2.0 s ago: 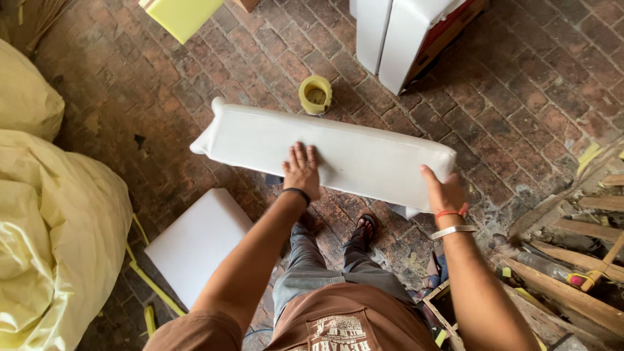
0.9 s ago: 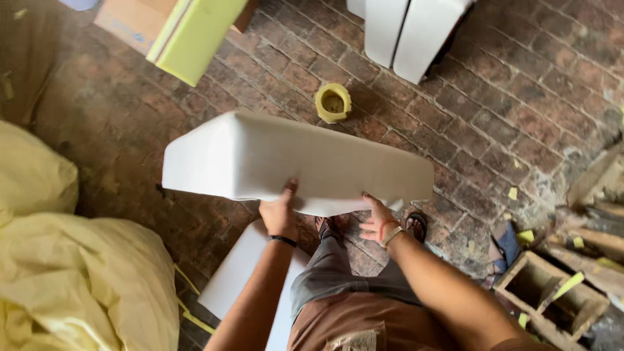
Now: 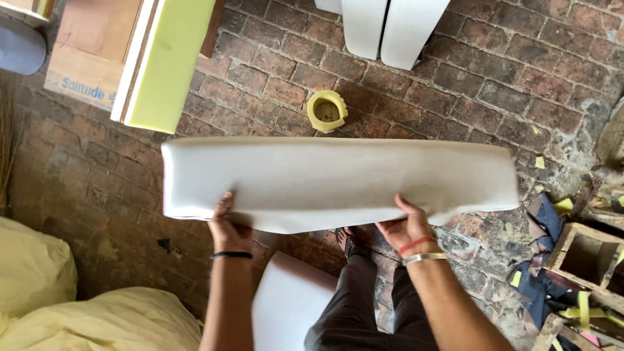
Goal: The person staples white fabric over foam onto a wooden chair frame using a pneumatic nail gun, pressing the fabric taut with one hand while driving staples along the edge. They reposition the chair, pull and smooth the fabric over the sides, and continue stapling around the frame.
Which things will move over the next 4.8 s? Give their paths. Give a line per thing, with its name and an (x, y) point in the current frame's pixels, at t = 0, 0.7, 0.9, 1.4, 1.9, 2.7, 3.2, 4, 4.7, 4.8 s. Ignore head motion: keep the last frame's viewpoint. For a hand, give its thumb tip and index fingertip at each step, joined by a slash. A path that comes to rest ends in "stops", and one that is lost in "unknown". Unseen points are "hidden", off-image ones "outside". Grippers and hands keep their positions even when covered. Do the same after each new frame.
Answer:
chair frame with white fabric and red webbing: (336, 183) (388, 222) (389, 223) (411, 207) stops
yellow foam-wrapped container: (327, 110) (327, 110) (327, 110) (327, 110) (327, 110) (327, 110) (336, 125) outside outside outside
left hand: (230, 194)/(236, 188) (279, 227)/(272, 221) (279, 234)/(247, 222) (339, 221)/(322, 202) (320, 162)/(318, 152) (335, 177)/(333, 162) (326, 179)/(320, 168) (590, 268)/(591, 250) (587, 222)/(565, 209) (611, 226)/(590, 213)
right hand: (398, 194)/(391, 198) (408, 240)/(407, 241) (409, 244)/(405, 252) (433, 221)/(430, 220) (358, 150)/(365, 138) (326, 142)/(337, 116) (349, 139)/(352, 124) outside outside outside

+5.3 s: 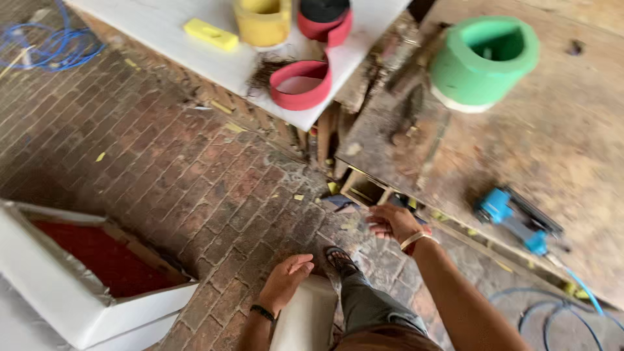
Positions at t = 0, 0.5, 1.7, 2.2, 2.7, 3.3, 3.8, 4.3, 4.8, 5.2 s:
blue pneumatic staple gun: (519, 220) (519, 220) (558, 152) (564, 176) (551, 174) (558, 192) (537, 184) (451, 184) (324, 277) (291, 312)
strip of staples: hidden hidden hidden hidden (460, 75) (492, 37) (419, 133) (337, 222) (257, 347) outside
left hand: (309, 264)/(309, 258) (393, 275)/(395, 267) (485, 135)/(478, 130) (448, 75)/(445, 73) (461, 68)/(458, 62) (488, 23)/(491, 14) (408, 124)/(405, 108) (321, 219)/(308, 209) outside/(226, 349) outside
right hand: (376, 207)/(370, 209) (494, 241)/(490, 238) (559, 140)/(541, 138) (580, 171)/(558, 169) (563, 166)/(541, 165) (568, 184)/(544, 182) (548, 177)/(526, 175) (458, 174)/(441, 174) (318, 280)/(314, 272) (285, 317)/(283, 310)

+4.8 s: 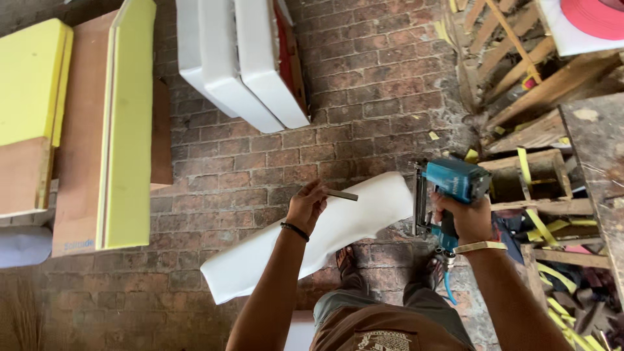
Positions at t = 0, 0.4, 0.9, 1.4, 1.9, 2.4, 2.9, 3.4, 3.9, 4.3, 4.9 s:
chair frame with white fabric and red webbing: (310, 237) (310, 237) (310, 237) (318, 230) (318, 206) (304, 187) (309, 189) (320, 197) stops
blue pneumatic staple gun: (449, 200) (393, 196) (339, 203) (350, 203) (362, 185) (338, 175) (345, 191) (394, 226) (396, 238) (396, 243) (395, 252)
strip of staples: (340, 194) (285, 201) (276, 298) (245, 297) (242, 254) (253, 251) (263, 248) (273, 246) (320, 280) (380, 273) hidden
left hand: (323, 186)/(322, 175) (267, 200)/(268, 193) (253, 269)/(266, 267) (231, 278)/(240, 279) (222, 229)/(233, 235) (204, 212)/(205, 202) (203, 215)/(208, 208) (257, 227)/(261, 226) (327, 273)/(328, 265) (385, 267)/(386, 258) (311, 251)/(305, 243)
right hand: (437, 198)/(438, 191) (382, 196)/(383, 191) (333, 200)/(332, 200) (344, 197)/(344, 198) (361, 175)/(360, 177) (335, 151)/(335, 154) (347, 161)/(344, 159) (399, 239)/(410, 234) (380, 247)/(383, 238) (383, 272)/(384, 259) (424, 255)/(436, 249)

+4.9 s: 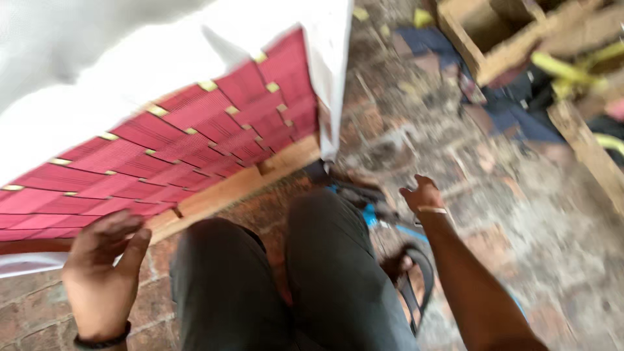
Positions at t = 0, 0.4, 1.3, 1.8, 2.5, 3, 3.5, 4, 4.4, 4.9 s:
chair frame with white fabric and red webbing: (166, 117) (166, 117) (166, 117) (166, 117) (146, 118) (96, 134) (126, 132) stops
blue pneumatic staple gun: (363, 203) (363, 203) (363, 203) (363, 203) (363, 203) (363, 203) (363, 203) (363, 203) (335, 198) (253, 144)
left hand: (142, 233)/(120, 217) outside (15, 168)/outside (14, 175)/(11, 164) outside/(79, 3) (120, 118)/(130, 48) (145, 142)/(113, 23) (137, 137)/(86, 32) (102, 142)/(55, 45) (111, 128)/(65, 14)
right hand: (398, 184)/(412, 169) (245, 44)/(242, 4) (256, 37)/outside (70, 39)/(83, 104) (105, 137)/(77, 64) (81, 147)/(72, 34) (169, 145)/(167, 158) (159, 119)/(166, 133) (332, 216)/(342, 193) (261, 160)/(265, 146)

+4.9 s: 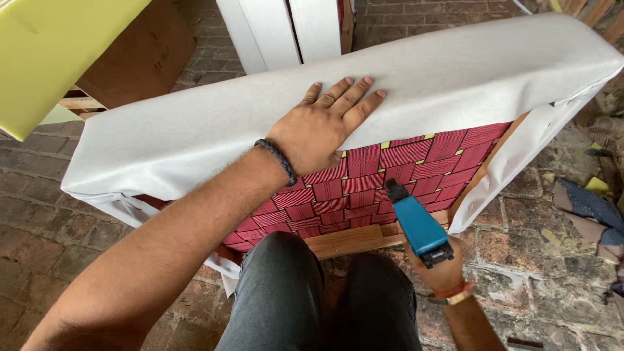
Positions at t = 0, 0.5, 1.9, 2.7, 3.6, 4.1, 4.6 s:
chair frame with white fabric and red webbing: (336, 141) (336, 141) (336, 141) (336, 141) (352, 174) (360, 173) (340, 175)
blue pneumatic staple gun: (419, 226) (393, 205) (415, 295) stops
left hand: (337, 159)/(379, 91) (328, 140)/(387, 89) (289, 222)/(327, 169) (397, 223)/(414, 202) (319, 95)/(324, 102) (511, 201)/(561, 151) (451, 223)/(527, 159)
right hand: (400, 236)/(408, 227) (386, 202)/(392, 183) (458, 290)/(456, 259) (483, 230)/(463, 243) (491, 222)/(481, 220) (481, 239)/(484, 208) (474, 215)/(465, 201)

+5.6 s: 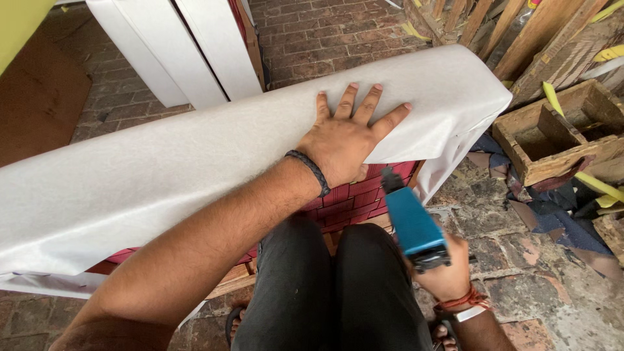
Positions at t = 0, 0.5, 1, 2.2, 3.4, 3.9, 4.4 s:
blue pneumatic staple gun: (414, 224) (407, 211) (391, 215) (343, 278) (349, 276) stops
left hand: (364, 177)/(408, 106) (345, 165)/(400, 109) (295, 197)/(330, 123) (300, 226)/(319, 135) (396, 75)/(386, 79) (427, 176)/(477, 118) (432, 164)/(481, 110)
right hand: (398, 242)/(405, 218) (384, 228)/(392, 220) (376, 230)/(382, 222) (357, 286)/(360, 250) (446, 166)/(457, 175) (448, 173)/(461, 180) (423, 154)/(433, 144)

